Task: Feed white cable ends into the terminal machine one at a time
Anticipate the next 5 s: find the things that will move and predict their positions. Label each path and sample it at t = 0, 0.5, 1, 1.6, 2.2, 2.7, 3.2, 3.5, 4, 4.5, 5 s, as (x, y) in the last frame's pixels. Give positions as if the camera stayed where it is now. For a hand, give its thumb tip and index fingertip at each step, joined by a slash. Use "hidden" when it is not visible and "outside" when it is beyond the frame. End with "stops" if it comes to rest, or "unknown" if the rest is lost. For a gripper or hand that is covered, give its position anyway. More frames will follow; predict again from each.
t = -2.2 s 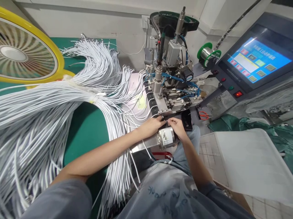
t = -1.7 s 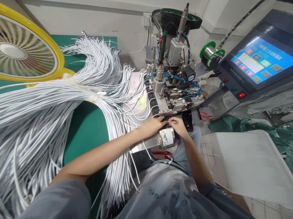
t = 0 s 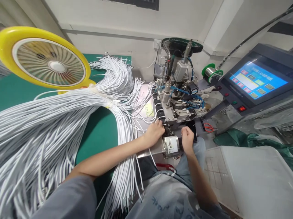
white cable: hidden hidden hidden (175, 133) (174, 127) (173, 128) (173, 129) stops
left hand: (159, 129)/(160, 130) (159, 127)/(161, 124) (159, 127)/(162, 124) (175, 133)/(173, 135) (172, 127)/(172, 128) (172, 128)/(172, 130) (171, 128)/(172, 129) (172, 129)/(173, 130) (171, 128)/(172, 130) (168, 130)/(167, 132) (166, 131)/(171, 131)

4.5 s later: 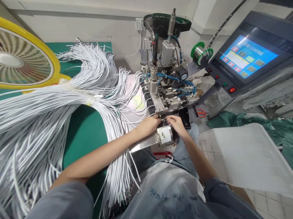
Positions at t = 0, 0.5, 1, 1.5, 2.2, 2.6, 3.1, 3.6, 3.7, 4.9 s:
white cable: (163, 119) (163, 120) (163, 119) (163, 120) (161, 121) (131, 122) hidden hidden hidden hidden
white cable: hidden hidden hidden hidden hidden hidden (153, 141) (168, 123) (168, 122) (165, 122)
left hand: (159, 121)/(159, 124) (157, 122)/(162, 122) (156, 122)/(163, 122) (156, 123)/(162, 122) (153, 123)/(154, 126) (149, 121)/(150, 123) (158, 121)/(155, 122) (165, 124)/(169, 125) (167, 125)/(170, 126) (164, 123)/(164, 126)
right hand: (166, 118)/(165, 119) (164, 118)/(165, 120) (165, 118)/(165, 120) (164, 119)/(165, 121) (163, 118)/(166, 122) (166, 130)/(164, 133) (156, 145)/(156, 148) (171, 122)/(168, 121) (169, 123)/(166, 121) (166, 120)/(165, 122)

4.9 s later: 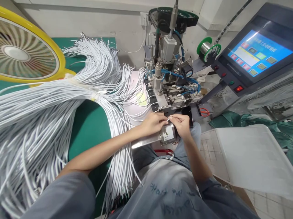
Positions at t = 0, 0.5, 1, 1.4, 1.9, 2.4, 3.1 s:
white cable: (168, 119) (167, 116) (166, 117) (166, 117) (165, 117) (134, 117) hidden
left hand: (167, 120)/(167, 123) (160, 120)/(164, 119) (159, 120)/(166, 118) (160, 120)/(164, 118) (160, 120)/(164, 117) (150, 117)/(152, 118) (190, 151)/(185, 146)
right hand: (169, 117)/(167, 119) (171, 116)/(169, 117) (168, 116)/(168, 119) (167, 115)/(167, 116) (166, 115)/(169, 120) (182, 113)/(180, 114) (183, 116)/(192, 110)

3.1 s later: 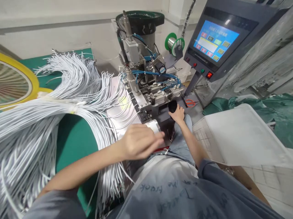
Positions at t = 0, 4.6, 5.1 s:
left hand: (159, 143)/(160, 140) (157, 142)/(157, 142) (123, 128)/(123, 126)
right hand: (169, 112)/(178, 104) (179, 112)/(178, 106) (177, 108)/(179, 104)

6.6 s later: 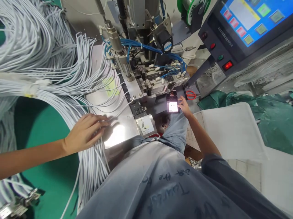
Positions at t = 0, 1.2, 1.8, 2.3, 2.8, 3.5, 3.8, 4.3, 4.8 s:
white cable: hidden hidden hidden hidden hidden (140, 121) (141, 112) (139, 112) (138, 113)
right hand: (177, 105)/(178, 95) (177, 106)/(178, 95) (166, 104)/(176, 95) (172, 107)/(179, 100) (174, 126)/(173, 122) (176, 120)/(174, 117) (149, 113)/(145, 110) (141, 112)/(138, 115) (140, 111)/(136, 116)

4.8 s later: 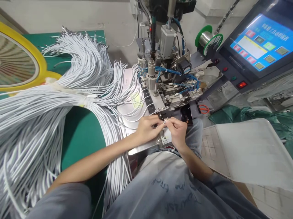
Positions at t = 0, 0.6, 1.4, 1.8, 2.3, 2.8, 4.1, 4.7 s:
white cable: (165, 122) (165, 121) (165, 119) (164, 119) (164, 119) (129, 124) hidden hidden
left hand: (165, 123)/(164, 126) (163, 122)/(161, 126) (160, 121)/(159, 124) (158, 122)/(164, 120) (155, 123)/(160, 122) (148, 119)/(150, 118) (162, 123)/(162, 124) (161, 120)/(167, 121)
right hand: (166, 120)/(162, 125) (167, 121)/(166, 128) (168, 118)/(167, 119) (167, 118)/(166, 121) (165, 118)/(166, 120) (159, 134)/(156, 136) (167, 124)/(167, 122) (167, 119)/(165, 120)

